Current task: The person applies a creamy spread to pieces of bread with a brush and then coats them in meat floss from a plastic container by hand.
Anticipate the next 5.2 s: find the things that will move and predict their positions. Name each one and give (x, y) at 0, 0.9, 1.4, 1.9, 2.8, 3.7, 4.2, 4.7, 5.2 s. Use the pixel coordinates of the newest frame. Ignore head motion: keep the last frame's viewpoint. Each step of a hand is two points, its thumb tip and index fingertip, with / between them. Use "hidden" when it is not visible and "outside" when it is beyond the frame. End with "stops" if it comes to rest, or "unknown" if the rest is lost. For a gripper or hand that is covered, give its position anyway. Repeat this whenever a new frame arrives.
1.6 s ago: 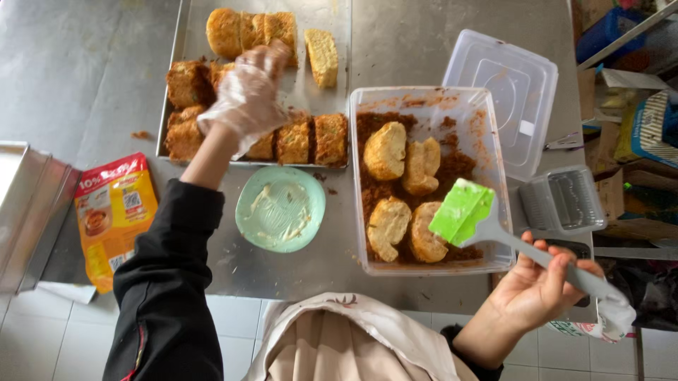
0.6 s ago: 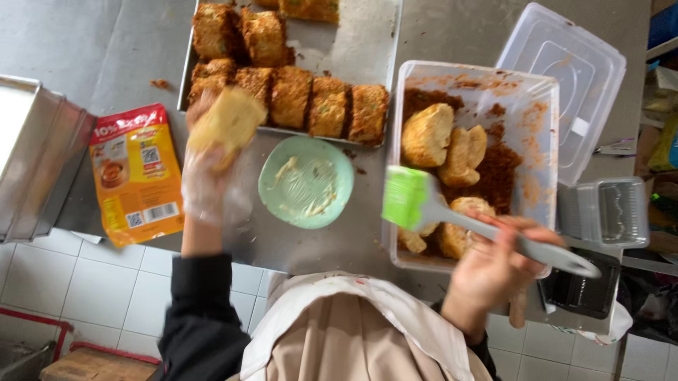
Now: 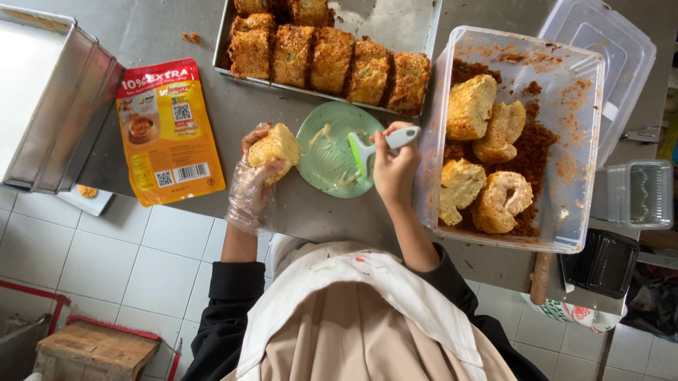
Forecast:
green silicone brush with grey handle: (377, 147) (369, 142) (364, 144) (373, 165) (381, 145) (346, 160) (354, 162) (365, 163) (390, 168)
yellow bread roll slice: (274, 151) (284, 152) (260, 143) (291, 147) (283, 164) (268, 171) (273, 157) (288, 164) (304, 176)
left hand: (277, 164)/(264, 134) (279, 162)/(275, 132) (252, 159)/(241, 121) (292, 173)/(277, 112) (282, 183)/(268, 127) (260, 183)/(258, 144) (280, 170)/(256, 126) (285, 182)/(276, 127) (288, 191)/(283, 135)
right hand: (380, 133)/(385, 135) (383, 128)/(391, 129) (395, 129)/(401, 132) (408, 159)/(421, 155) (385, 137)/(388, 143) (373, 138)/(379, 138) (382, 146)/(390, 143) (378, 162)/(387, 161) (401, 161)/(412, 161)

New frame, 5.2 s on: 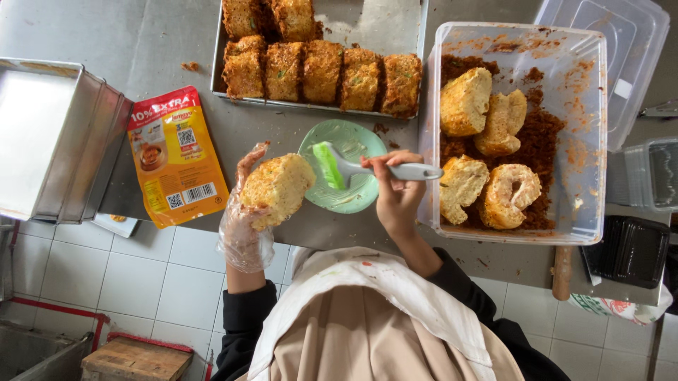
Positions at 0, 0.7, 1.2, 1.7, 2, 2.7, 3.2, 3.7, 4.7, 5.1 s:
green silicone brush with grey handle: (367, 170) (391, 186) (437, 164) (384, 156) (357, 137) (368, 150) (370, 134) (355, 145) (313, 177) (350, 160)
yellow bread roll slice: (278, 188) (340, 176) (303, 198) (249, 205) (265, 191) (259, 180) (265, 163) (254, 162) (250, 159) (257, 174)
left hand: (264, 204)/(259, 150) (365, 210)/(312, 155) (282, 218)/(274, 174) (223, 233)/(237, 195) (250, 215)/(256, 179) (247, 200)/(254, 167) (250, 181)/(259, 145) (237, 180)/(244, 152) (262, 176)/(226, 138) (252, 205)/(245, 159)
right hand: (377, 162)/(387, 161) (399, 186)/(406, 186) (449, 161)/(459, 162) (368, 155)/(378, 145) (354, 139)/(358, 135) (395, 140)/(387, 143) (384, 122)/(381, 122) (381, 134)/(375, 138) (340, 182)/(337, 176) (379, 168)/(377, 160)

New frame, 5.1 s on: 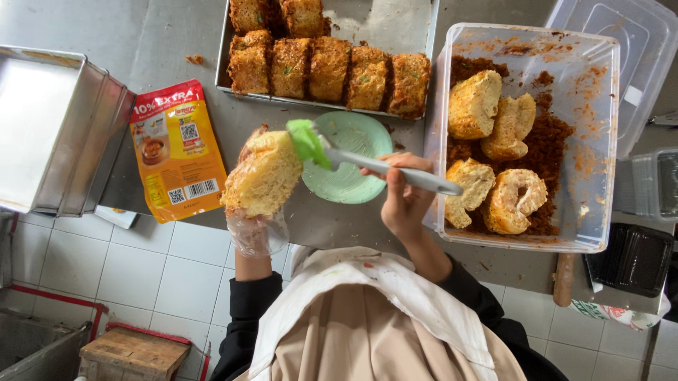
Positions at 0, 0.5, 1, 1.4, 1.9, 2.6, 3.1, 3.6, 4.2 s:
green silicone brush with grey handle: (358, 161) (374, 151) (351, 202) (358, 166) (397, 156) (398, 200) (523, 215) outside (458, 183)
yellow bread roll slice: (263, 173) (275, 173) (263, 135) (304, 145) (284, 176) (280, 169) (373, 187) (586, 161) (604, 163)
left hand: (257, 204)/(250, 157) (261, 185)/(273, 128) (282, 150)/(261, 124) (267, 170)/(306, 124) (242, 194)/(289, 147) (253, 198)/(277, 122) (366, 171)/(379, 141) (572, 187)/(588, 122) (492, 182)/(423, 75)
right hand: (388, 170)/(386, 162) (414, 149)/(407, 144) (365, 227)/(365, 219) (409, 139)/(397, 143) (453, 140)/(443, 136) (414, 212)/(418, 202) (543, 220)/(534, 211) outside (475, 189)/(462, 182)

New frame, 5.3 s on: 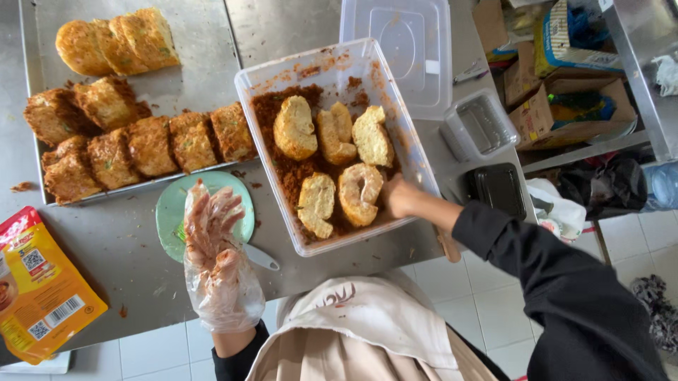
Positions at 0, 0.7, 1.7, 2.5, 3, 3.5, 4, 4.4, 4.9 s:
left hand: (237, 246)/(207, 193) (273, 213)/(247, 161) (314, 196)/(288, 155) (308, 192)/(289, 159) (308, 192)/(289, 160) (336, 191)/(324, 157) (325, 188)/(315, 157) (328, 188)/(318, 156) (343, 184)/(337, 160)
right hand: (394, 204)/(397, 196) (403, 179)/(396, 156) (350, 184)/(342, 168) (334, 219)/(336, 203) (330, 215)/(317, 202) (399, 212)/(398, 186) (405, 183)/(389, 171) (359, 174)/(359, 159) (373, 204)/(373, 191)

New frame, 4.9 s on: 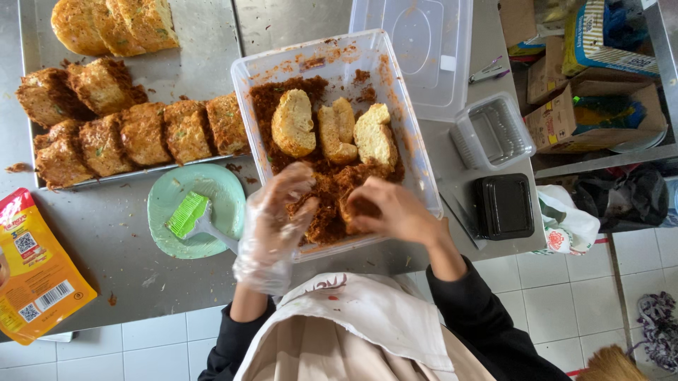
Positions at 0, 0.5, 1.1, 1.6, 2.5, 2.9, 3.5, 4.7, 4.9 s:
curled bread roll slice: (356, 198) (356, 198) (356, 198) (356, 198) (356, 198) (356, 198) (387, 193) (400, 169) (379, 165)
left hand: (318, 200)/(314, 174) (350, 202)/(343, 166) (338, 198)/(333, 154) (340, 200)/(340, 162) (335, 202)/(334, 180) (357, 191)/(356, 167) (390, 181)/(378, 156) (401, 174)/(355, 127) (384, 172)/(374, 152)
right hand: (356, 216)/(358, 201) (366, 201)/(364, 179) (364, 167)/(357, 153) (368, 201)/(367, 188) (357, 198)/(356, 187) (390, 182)/(388, 172) (467, 174)/(461, 162) (428, 216)/(456, 142) (400, 207)/(450, 142)

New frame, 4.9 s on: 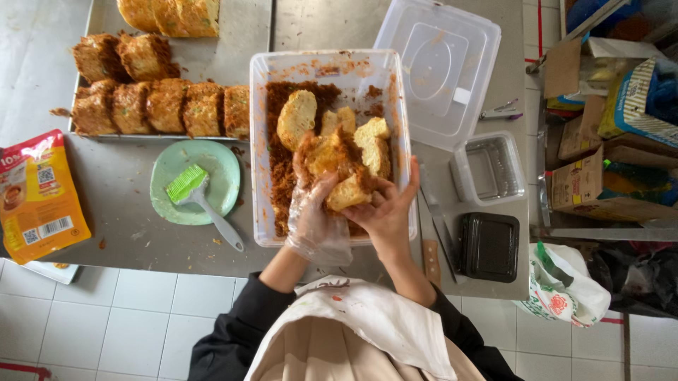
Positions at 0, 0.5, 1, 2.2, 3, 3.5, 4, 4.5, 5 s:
curled bread roll slice: (334, 167) (317, 149) (309, 163) (325, 168) (327, 174) (327, 173) (316, 167) (321, 169) (322, 170)
left hand: (333, 173)/(339, 157) (289, 151)/(293, 136) (282, 156)/(287, 142) (293, 163)/(302, 153) (304, 170)/(314, 159) (297, 171)/(305, 153) (284, 168)/(293, 155) (290, 172)/(298, 156) (287, 169)/(291, 156)
right hand: (347, 211)/(413, 163) (345, 195)/(356, 157) (358, 225)/(337, 198) (316, 172)/(322, 149) (321, 147)/(319, 135) (327, 160)/(326, 145) (320, 179)/(327, 162) (324, 161)/(319, 148) (335, 178)/(331, 163)

